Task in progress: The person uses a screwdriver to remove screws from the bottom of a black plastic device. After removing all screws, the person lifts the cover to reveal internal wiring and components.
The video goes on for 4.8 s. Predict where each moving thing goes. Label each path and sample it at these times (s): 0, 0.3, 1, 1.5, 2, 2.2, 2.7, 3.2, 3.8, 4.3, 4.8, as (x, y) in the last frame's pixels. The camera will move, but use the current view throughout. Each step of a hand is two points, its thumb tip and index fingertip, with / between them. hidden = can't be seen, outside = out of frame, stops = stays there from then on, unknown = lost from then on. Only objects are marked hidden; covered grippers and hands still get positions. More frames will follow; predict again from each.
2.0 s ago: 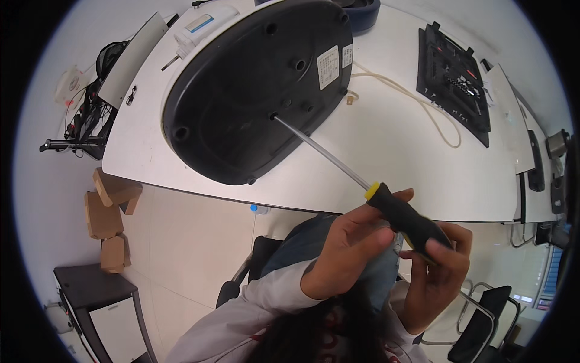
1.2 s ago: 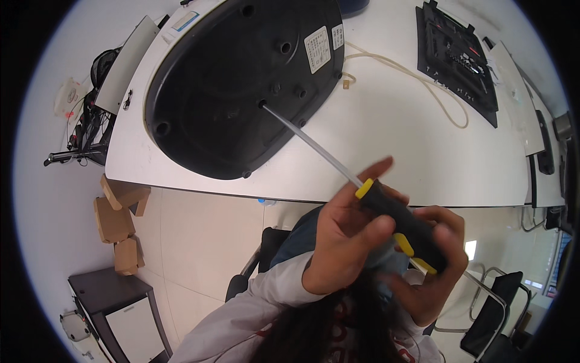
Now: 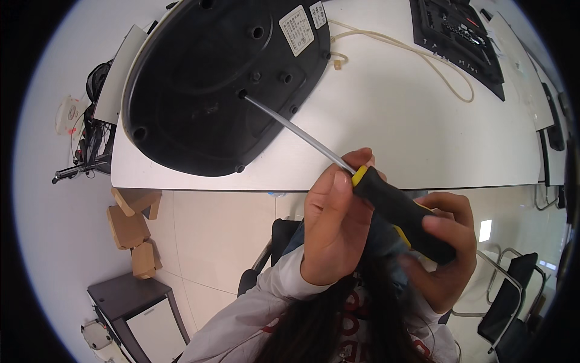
black and yellow screwdriver: (362, 178) (365, 172) (378, 167) (387, 174) (380, 166) (370, 165) (371, 167) (352, 186) (354, 186) (353, 182) (345, 179)
left hand: (328, 183)/(363, 155) (339, 177)/(357, 146) (335, 173)/(346, 127) (274, 146)/(300, 113) (268, 131)/(291, 98) (263, 132)/(283, 101) (264, 132)/(284, 100) (248, 137)/(270, 106) (313, 185)/(335, 157) (352, 210)/(368, 162) (348, 205)/(364, 171)
right hand: (392, 253)/(424, 214) (461, 235)/(432, 186) (424, 230)/(435, 217) (434, 229)/(447, 221) (427, 231)/(438, 220) (421, 229)/(431, 217) (417, 231)/(430, 221) (407, 274)/(454, 260) (394, 305)/(441, 216) (404, 262)/(437, 208) (392, 262)/(419, 243)

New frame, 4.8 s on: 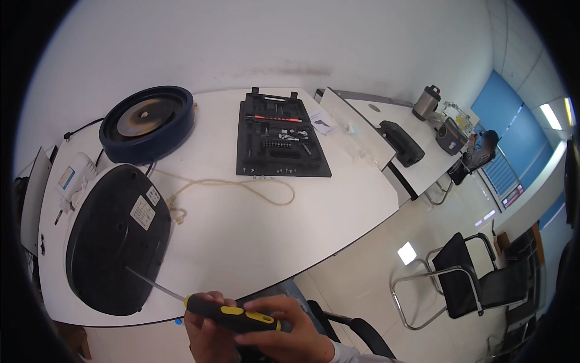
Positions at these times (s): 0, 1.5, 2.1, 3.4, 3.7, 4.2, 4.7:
black and yellow screwdriver: (192, 303) (212, 293) (211, 295) (212, 294) (217, 293) (266, 279) (286, 268)
small silver screw: hidden hidden hidden (127, 263) (128, 265) (159, 253) (183, 238)
left hand: (201, 316)/(207, 294) (221, 316)/(221, 282) (222, 311)/(213, 275) (209, 306)/(209, 278) (212, 307)/(212, 275) (148, 294)/(159, 262) (178, 247)/(184, 235)
right hand: (254, 341)/(241, 325) (272, 324)/(276, 297) (266, 325)/(262, 305) (267, 324)/(266, 310) (271, 322)/(272, 309) (313, 305)/(318, 288) (328, 296)/(337, 277)

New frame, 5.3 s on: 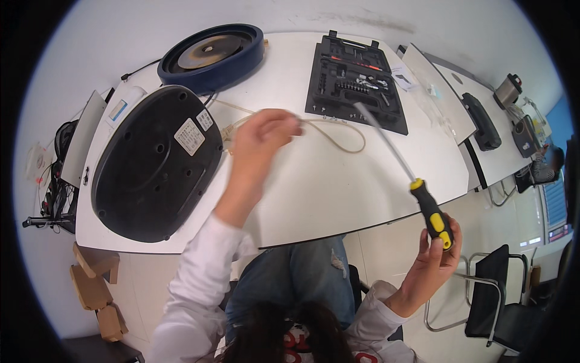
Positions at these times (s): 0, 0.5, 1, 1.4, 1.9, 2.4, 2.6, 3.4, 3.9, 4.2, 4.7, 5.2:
black and yellow screwdriver: (418, 186) (448, 191) (441, 188) (402, 203) (284, 203) (260, 211) (254, 219) (263, 210) (282, 194) (271, 200) (279, 200) (270, 209)
small silver screw: (300, 123) (341, 121) (342, 118) hidden hidden hidden hidden hidden hidden hidden hidden hidden
left hand: (294, 123)/(293, 119) (346, 121)/(345, 119) (347, 120)/(346, 117) (254, 204)/(258, 183) (160, 219)/(112, 228) (156, 220)/(110, 234) (157, 220)/(111, 234) (155, 229)/(114, 238) (175, 218)/(130, 223) (175, 216)/(130, 220) (174, 219)/(130, 224) (173, 220)/(130, 225)
right hand: (440, 237)/(450, 220) (462, 241)/(469, 228) (460, 237)/(466, 223) (446, 236)/(451, 220) (335, 236)/(352, 214) (306, 249)/(327, 225) (294, 270)/(319, 230) (299, 245)/(318, 223) (311, 226)/(336, 205) (312, 240)/(328, 203) (309, 238)/(322, 209) (305, 253)/(317, 207)

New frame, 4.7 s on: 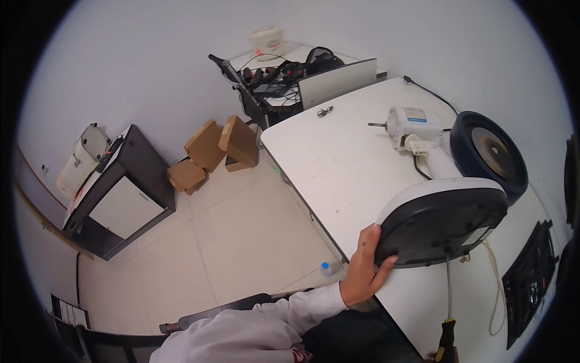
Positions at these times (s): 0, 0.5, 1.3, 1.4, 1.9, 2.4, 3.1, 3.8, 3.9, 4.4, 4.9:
left hand: (394, 256)/(376, 225) (392, 255)/(372, 224) (389, 258)/(370, 225) (388, 257)/(369, 225) (382, 283)/(386, 268) (447, 344)/(447, 342) (446, 347)/(444, 347) (444, 346)/(453, 330) (441, 346)/(445, 327) (443, 343)/(450, 328) (443, 344)/(452, 327)
right hand: outside/(450, 350) outside/(453, 348) (444, 362)/(461, 350) (436, 361)/(451, 351) (434, 362)/(428, 359) outside/(453, 357) outside/(452, 358) outside outside/(448, 361) outside/(453, 360) outside

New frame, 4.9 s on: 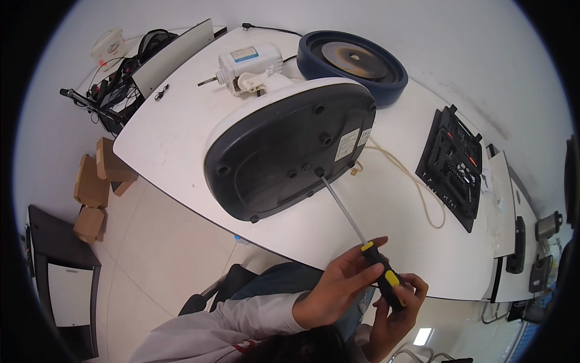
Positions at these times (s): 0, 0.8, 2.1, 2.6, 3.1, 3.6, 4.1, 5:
black and yellow screwdriver: (369, 249) (368, 250) (367, 250) (368, 250) (370, 249) (371, 247) (377, 251) (406, 280)
small silver screw: hidden hidden hidden hidden hidden hidden (323, 178) (334, 184)
left hand: (379, 268)/(381, 243) (375, 269)/(375, 248) (368, 268)/(379, 246) (374, 265)/(374, 248) (372, 267)/(381, 242) (359, 254)/(364, 224) (330, 226)/(334, 193) (316, 194)/(329, 187)
right hand: (381, 297)/(405, 280) (384, 298)/(385, 293) (393, 295)/(406, 270) (380, 296)/(402, 281) (382, 290)/(397, 276) (381, 290)/(395, 276) (385, 292)/(400, 279) (413, 314)/(431, 302)

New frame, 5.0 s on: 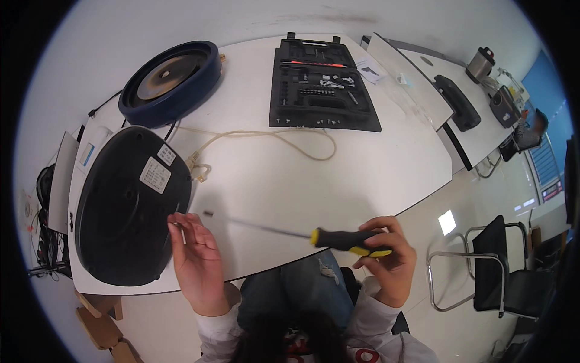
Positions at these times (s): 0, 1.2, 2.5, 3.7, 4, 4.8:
black and yellow screwdriver: (317, 238) (410, 156) (315, 284) (215, 229) (216, 231) (225, 221)
black plastic fan base cover: (132, 207) (132, 207) (140, 206) (166, 204) (167, 206) (184, 207)
small silver screw: (177, 210) (312, 135) hidden hidden hidden hidden
left hand: (169, 229)/(173, 216) (312, 141)/(309, 132) (162, 285)/(112, 278) (171, 286)/(128, 287) (176, 288)/(133, 293) (186, 283)/(143, 304)
right hand: (357, 262)/(364, 242) (426, 188)/(430, 178) (301, 244)/(291, 194) (210, 160)/(205, 178) (210, 163)/(208, 180) (231, 161)/(225, 173)

